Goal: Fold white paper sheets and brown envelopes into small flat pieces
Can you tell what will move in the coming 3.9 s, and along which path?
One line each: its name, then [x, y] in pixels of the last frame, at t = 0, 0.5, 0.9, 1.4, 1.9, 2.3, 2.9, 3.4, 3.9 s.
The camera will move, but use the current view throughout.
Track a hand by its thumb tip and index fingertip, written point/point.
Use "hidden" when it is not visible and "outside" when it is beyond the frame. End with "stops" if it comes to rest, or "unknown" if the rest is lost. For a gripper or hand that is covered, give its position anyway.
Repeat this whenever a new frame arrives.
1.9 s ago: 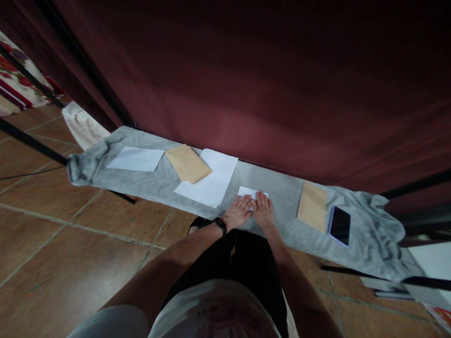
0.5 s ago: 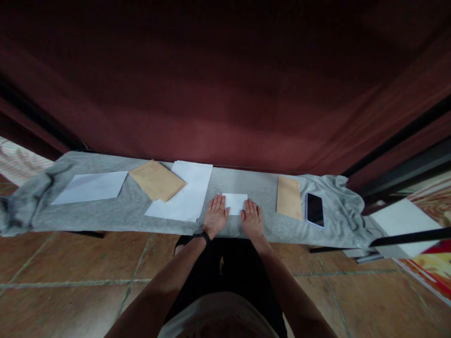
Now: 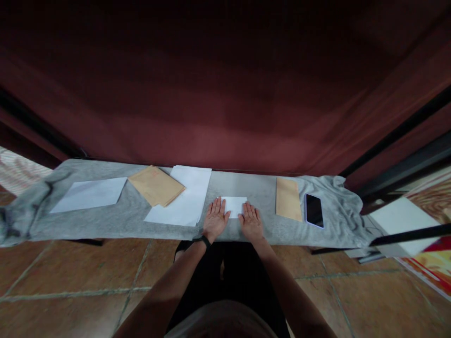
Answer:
left hand: [228, 213]/[224, 201] [238, 228]/[239, 217] [240, 230]/[242, 218] [238, 227]/[242, 217] [242, 218]/[243, 207] [234, 219]/[233, 207] [234, 227]/[238, 216] [234, 226]/[238, 216] [230, 217]/[223, 204]
right hand: [241, 216]/[244, 205] [240, 221]/[239, 211] [241, 211]/[241, 201] [242, 229]/[242, 216] [245, 228]/[244, 218] [245, 228]/[245, 217] [242, 215]/[241, 204] [243, 214]/[243, 203] [243, 218]/[245, 206]

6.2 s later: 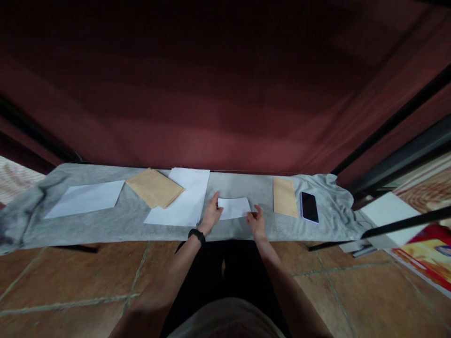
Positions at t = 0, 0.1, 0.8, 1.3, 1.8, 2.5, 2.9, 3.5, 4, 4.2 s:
left hand: [222, 208]/[219, 192] [220, 210]/[220, 194] [231, 219]/[230, 207] [224, 223]/[234, 216] [237, 223]/[236, 210] [237, 223]/[238, 209] [235, 221]/[233, 208] [227, 214]/[222, 202] [234, 220]/[235, 208] [230, 217]/[228, 205]
right hand: [248, 212]/[253, 205] [249, 214]/[253, 206] [233, 213]/[235, 204] [240, 215]/[242, 204] [240, 216]/[242, 205] [236, 215]/[234, 205] [239, 216]/[240, 204] [243, 218]/[248, 207] [232, 212]/[231, 204] [235, 211]/[237, 201]

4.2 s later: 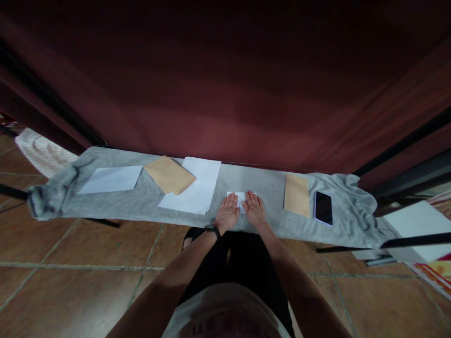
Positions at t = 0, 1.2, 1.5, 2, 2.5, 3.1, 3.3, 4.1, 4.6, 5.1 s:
brown envelope: [170, 175] [170, 175] [170, 175] [170, 175] [170, 175] [170, 175] [170, 175] [169, 173] [204, 197] [209, 205]
left hand: [238, 209]/[237, 198] [230, 213]/[239, 209] [232, 202]/[234, 205] [229, 200]/[229, 191] [234, 202]/[235, 194] [238, 207]/[232, 196] [230, 204]/[227, 193] [182, 190]/[184, 186] [221, 214]/[227, 211] [228, 231]/[228, 208]
right hand: [244, 204]/[246, 194] [251, 212]/[252, 202] [256, 208]/[252, 205] [258, 194]/[256, 196] [242, 208]/[242, 198] [249, 208]/[253, 197] [251, 209]/[254, 198] [250, 209]/[254, 199] [242, 207]/[240, 202] [229, 219]/[225, 212]

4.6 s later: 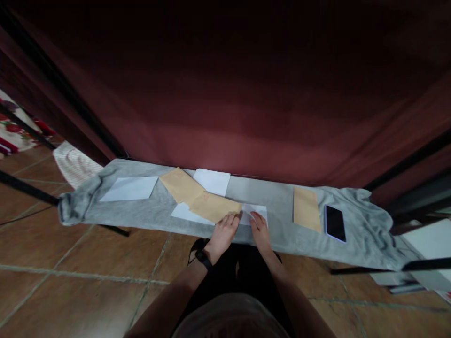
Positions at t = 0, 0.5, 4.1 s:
brown envelope: [216, 207] [221, 215] [233, 245]
left hand: [232, 225]/[237, 223] [238, 243]/[239, 219] [226, 255]/[241, 237]
right hand: [252, 219]/[249, 214] [240, 230]/[236, 223] [258, 262]/[256, 265]

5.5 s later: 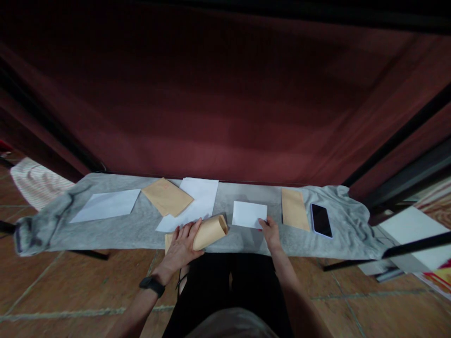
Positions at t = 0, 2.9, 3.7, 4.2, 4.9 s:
brown envelope: [199, 235] [231, 212] stops
left hand: [199, 248]/[200, 220] [238, 227]/[235, 228] [225, 226]/[224, 219] [245, 206]/[244, 195] [243, 227]/[246, 216]
right hand: [259, 219]/[257, 218] [247, 224]/[245, 224] [245, 230]/[240, 222] [243, 231]/[239, 223] [249, 228]/[244, 225]

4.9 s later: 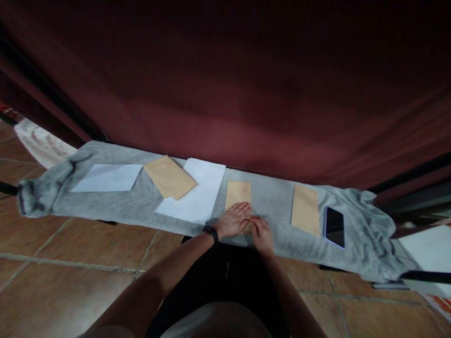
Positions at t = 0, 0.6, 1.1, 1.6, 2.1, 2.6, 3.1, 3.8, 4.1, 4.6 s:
left hand: [247, 222]/[252, 210] [242, 238]/[248, 231] [241, 235]/[247, 230] [244, 221]/[247, 217] [252, 202]/[252, 191] [247, 217]/[250, 207] [239, 241]/[247, 227] [240, 250]/[242, 230] [233, 249]/[235, 228] [234, 245]/[238, 229]
right hand: [254, 225]/[248, 220] [241, 205]/[240, 195] [241, 211]/[240, 199] [248, 232]/[242, 223] [247, 234]/[243, 223] [248, 232]/[243, 223] [249, 232]/[244, 224] [243, 244]/[242, 228] [249, 243]/[248, 228] [240, 243]/[239, 228]

